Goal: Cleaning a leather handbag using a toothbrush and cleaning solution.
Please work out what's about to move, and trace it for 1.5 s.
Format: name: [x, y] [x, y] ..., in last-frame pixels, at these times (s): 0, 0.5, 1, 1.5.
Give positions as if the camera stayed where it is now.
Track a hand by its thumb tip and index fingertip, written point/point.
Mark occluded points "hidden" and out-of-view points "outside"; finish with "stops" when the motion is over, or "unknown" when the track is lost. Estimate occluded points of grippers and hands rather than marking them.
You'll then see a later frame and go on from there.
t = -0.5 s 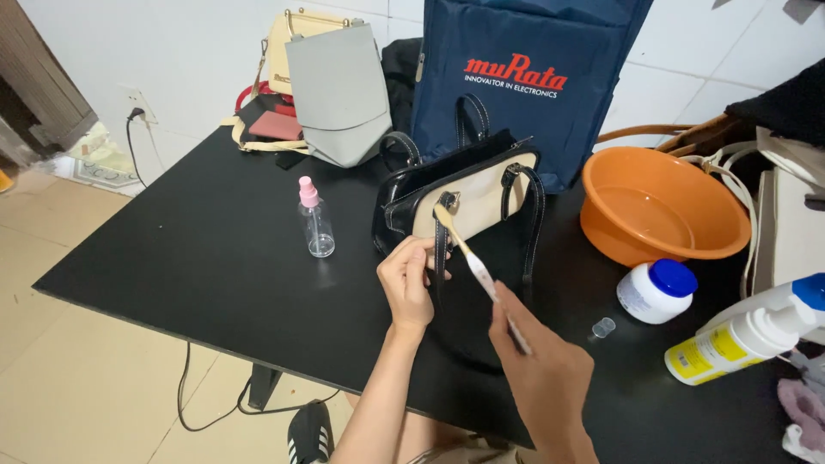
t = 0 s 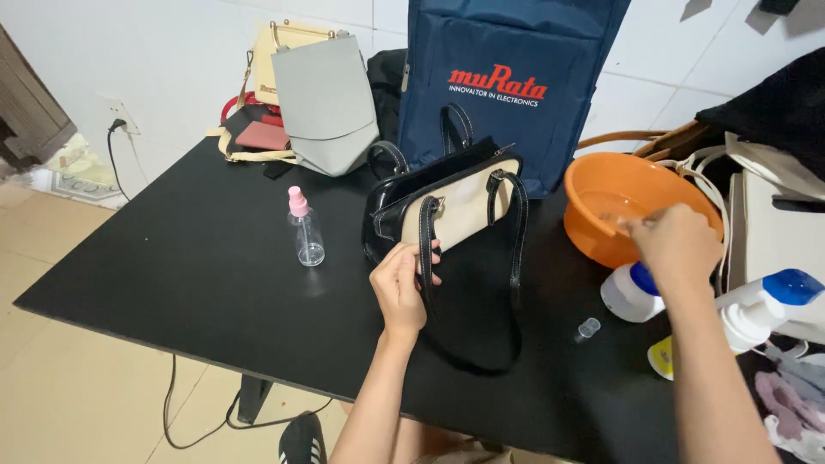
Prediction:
white toothbrush with yellowish head: [634, 227] [652, 227] [573, 272] [478, 273]
left hand: [406, 250]/[437, 246] [404, 252]/[437, 259] [393, 261]/[409, 283] [363, 296]/[383, 286]
right hand: [621, 221]/[643, 243] [662, 227]/[663, 226] [592, 302]/[596, 287] [505, 308]/[500, 272]

